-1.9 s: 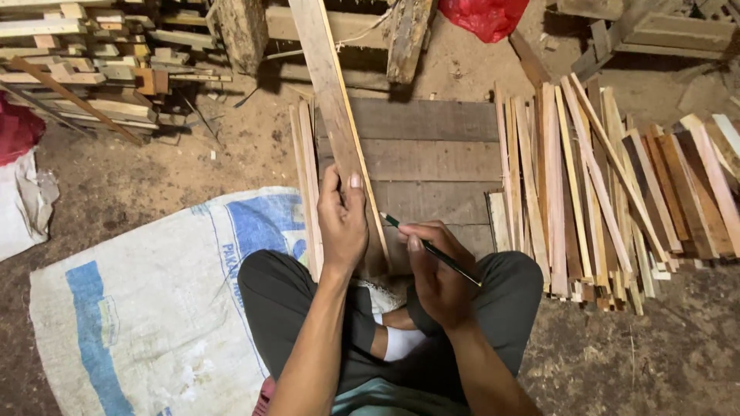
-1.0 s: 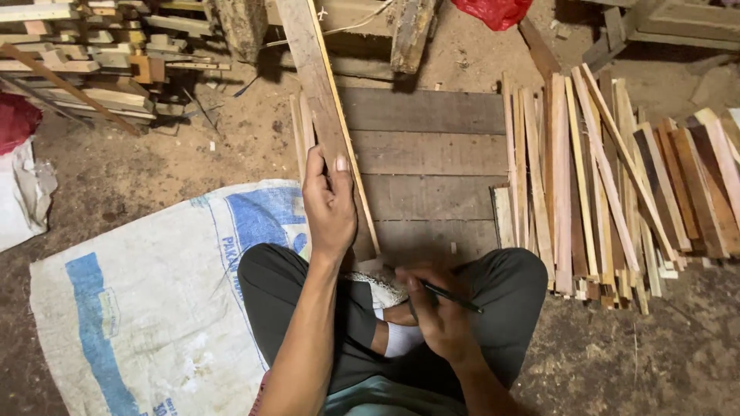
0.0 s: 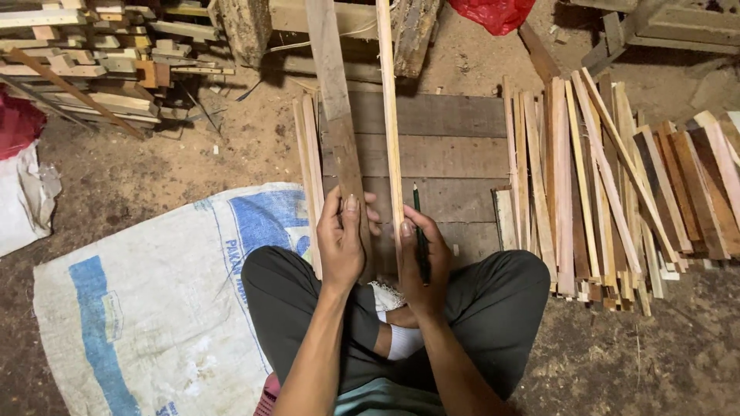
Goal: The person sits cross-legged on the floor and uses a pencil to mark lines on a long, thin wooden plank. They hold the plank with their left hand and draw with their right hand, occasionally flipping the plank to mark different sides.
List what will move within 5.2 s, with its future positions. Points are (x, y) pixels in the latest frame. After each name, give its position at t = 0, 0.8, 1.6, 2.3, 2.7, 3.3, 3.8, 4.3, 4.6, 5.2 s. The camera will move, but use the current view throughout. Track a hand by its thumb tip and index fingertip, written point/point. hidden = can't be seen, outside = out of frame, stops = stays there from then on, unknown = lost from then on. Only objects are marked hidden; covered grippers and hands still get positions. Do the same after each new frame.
green pencil: (420, 231) (346, 234) (358, 237) (474, 239) (543, 233) (543, 231) (553, 243) (499, 270) (465, 271) (456, 288)
long grey-brown wooden plank: (340, 127) (233, 153) (271, 144) (443, 141) (515, 153) (525, 167) (518, 151) (445, 144) (397, 152) (383, 156)
thin pale wooden strip: (391, 127) (313, 165) (319, 176) (323, 190) stops
pale wooden slat: (540, 185) (540, 185) (540, 185) (540, 185) (540, 185) (534, 169) (547, 163) (479, 160) (432, 163) (409, 158)
left hand: (352, 200)/(359, 182) (288, 218)/(285, 225) (310, 220)/(312, 221) (453, 227)/(446, 226) (517, 221)/(507, 224) (528, 221)/(518, 224) (517, 213)/(510, 220) (454, 214)/(452, 225) (419, 225)/(420, 219) (409, 234)/(408, 222)
right hand: (408, 224)/(405, 205) (328, 240)/(335, 226) (353, 235)/(349, 231) (471, 214)/(475, 209) (531, 220)/(544, 212) (522, 236)/(543, 221) (546, 228)/(550, 215) (491, 252)/(482, 234) (439, 273)/(444, 250) (430, 282)/(435, 260)

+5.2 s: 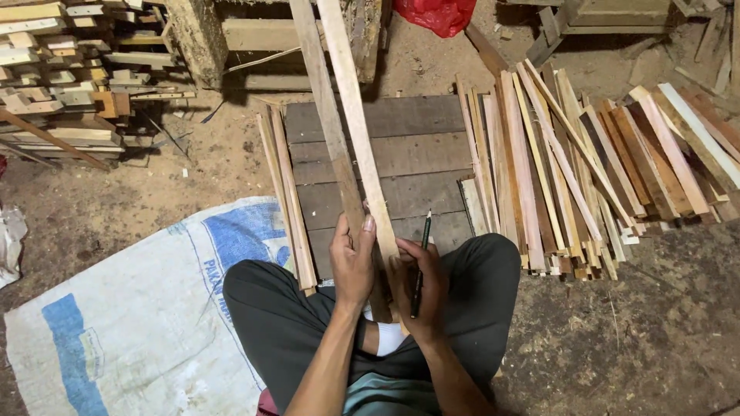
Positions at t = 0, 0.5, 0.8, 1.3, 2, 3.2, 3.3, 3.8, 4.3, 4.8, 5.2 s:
green pencil: (421, 263) (421, 261) (420, 261) (417, 256) (409, 255) (397, 247) (397, 246) (401, 248) (400, 249) (403, 249) (401, 242)
long grey-brown wooden plank: (336, 148) (348, 143) (348, 143) (355, 145) (349, 153) (331, 150) (331, 148) (329, 150) (334, 149) (338, 151) (329, 150)
pale wooden slat: (363, 148) (364, 146) (365, 146) (368, 149) (363, 156) (348, 153) (348, 152) (351, 153) (349, 153) (353, 154) (345, 154)
left hand: (371, 219)/(370, 208) (367, 216)/(368, 197) (369, 218)/(368, 198) (370, 224)/(365, 201) (371, 236)/(363, 213) (354, 207)/(338, 177) (354, 209)/(340, 181) (356, 207)/(343, 181) (356, 209)/(342, 184) (357, 213)/(341, 188) (352, 200)/(340, 174)
right hand: (397, 261)/(398, 239) (393, 259)/(396, 239) (395, 258)/(395, 239) (396, 253)/(392, 233) (391, 250)/(385, 235) (366, 253)/(376, 224) (366, 254)/(378, 223) (378, 248)/(383, 222) (372, 251)/(380, 224) (373, 249)/(380, 224) (389, 231)/(373, 214)

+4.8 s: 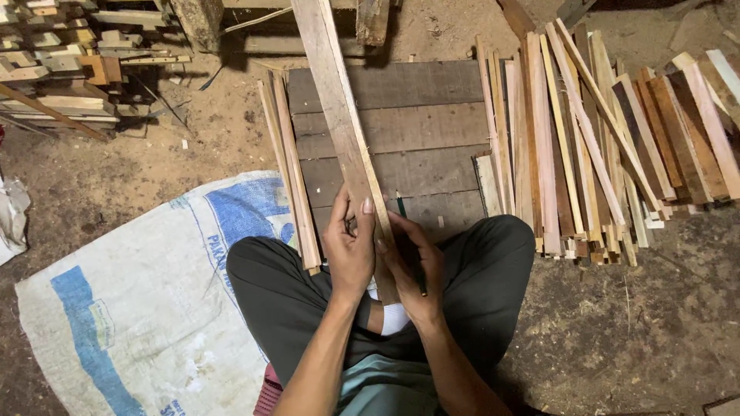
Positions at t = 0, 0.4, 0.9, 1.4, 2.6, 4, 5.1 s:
green pencil: (410, 243) (409, 236) (402, 243) (399, 237) (387, 229) (414, 239) (390, 181)
long grey-brown wooden plank: (342, 134) (332, 134) (312, 124) (317, 124) (296, 111) (271, 98) (313, 113)
pale wooden slat: (360, 136) (350, 136) (330, 126) (336, 126) (315, 112) (291, 99) (331, 114)
left hand: (362, 203)/(345, 175) (356, 191)/(344, 161) (338, 173)/(318, 140) (346, 176)/(327, 147) (311, 159)/(288, 125) (288, 143)/(261, 108) (335, 183)/(315, 149)
right hand: (378, 242)/(387, 214) (396, 225)/(379, 205) (367, 245)/(373, 213) (385, 226)/(379, 212) (367, 221)/(347, 207) (374, 225)/(359, 217) (351, 149)/(332, 137)

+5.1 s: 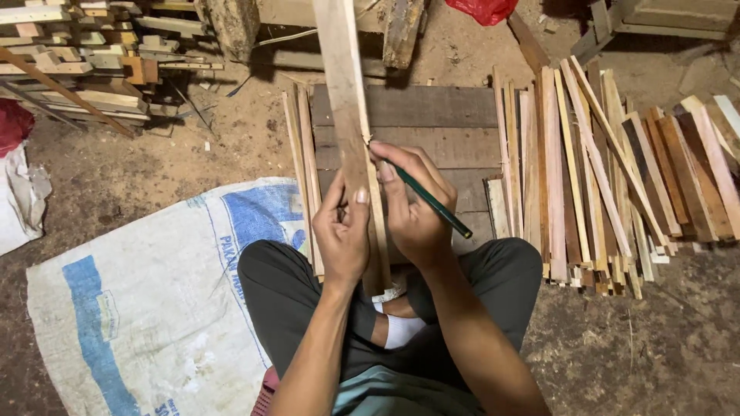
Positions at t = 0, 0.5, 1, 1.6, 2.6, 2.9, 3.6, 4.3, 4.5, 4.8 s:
green pencil: (421, 192) (422, 188) (424, 280) (411, 235) (406, 281) (434, 259) (426, 220) (422, 218) (421, 260) (424, 292)
long grey-brown wooden plank: (348, 125) (350, 126) (316, 113) (334, 118) (312, 126) (309, 129) (352, 144) (352, 141) (339, 140) (320, 129)
pale wooden slat: (364, 127) (367, 128) (333, 116) (353, 121) (331, 128) (329, 131) (369, 145) (370, 142) (356, 142) (339, 131)
left hand: (363, 192)/(345, 158) (365, 190)/(349, 157) (329, 158)/(309, 123) (355, 186)/(338, 156) (318, 138)/(334, 138) (321, 160)/(331, 151) (365, 192)/(373, 183) (362, 185)/(374, 178) (346, 179)/(358, 170) (329, 156)/(336, 175)
right hand: (387, 160)/(370, 147) (390, 158)/(375, 146) (389, 256)/(374, 246) (372, 228)/(387, 207) (374, 274)/(387, 264) (415, 237)/(411, 232) (397, 192)/(381, 181) (394, 194)/(377, 177) (389, 233)/(374, 221) (389, 278)/(379, 274)

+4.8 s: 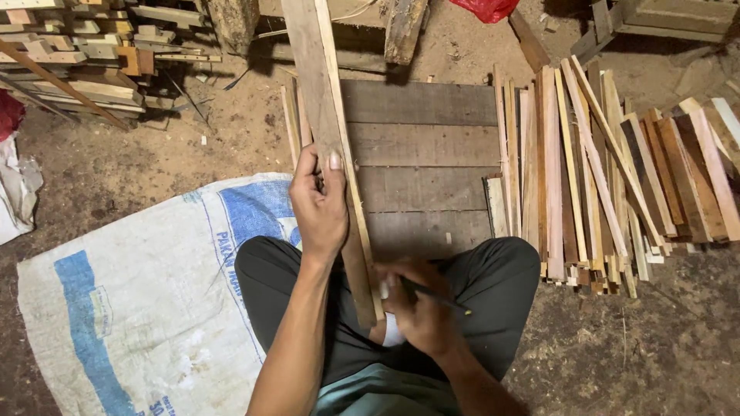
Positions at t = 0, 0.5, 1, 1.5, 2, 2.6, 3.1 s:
green pencil: (425, 291) (416, 269) (411, 230) (415, 245) (409, 263) (442, 211) (423, 279)
long grey-brown wooden plank: (324, 125) (329, 133) (344, 137) (350, 138) (337, 144) (364, 164) (331, 138)
pale wooden slat: (342, 127) (346, 136) (361, 139) (371, 141) (358, 146) (381, 166) (351, 141)
left hand: (332, 152)/(339, 173) (341, 168)/(349, 159) (355, 184)/(364, 176) (341, 161)/(349, 140) (340, 162)/(350, 149) (370, 178)/(378, 166) (337, 144)/(346, 155)
right hand: (390, 276)/(381, 272) (386, 244)/(368, 231) (395, 216)/(390, 198) (387, 234)/(400, 215) (388, 247)/(392, 231) (411, 184)/(403, 168) (394, 255)/(386, 250)

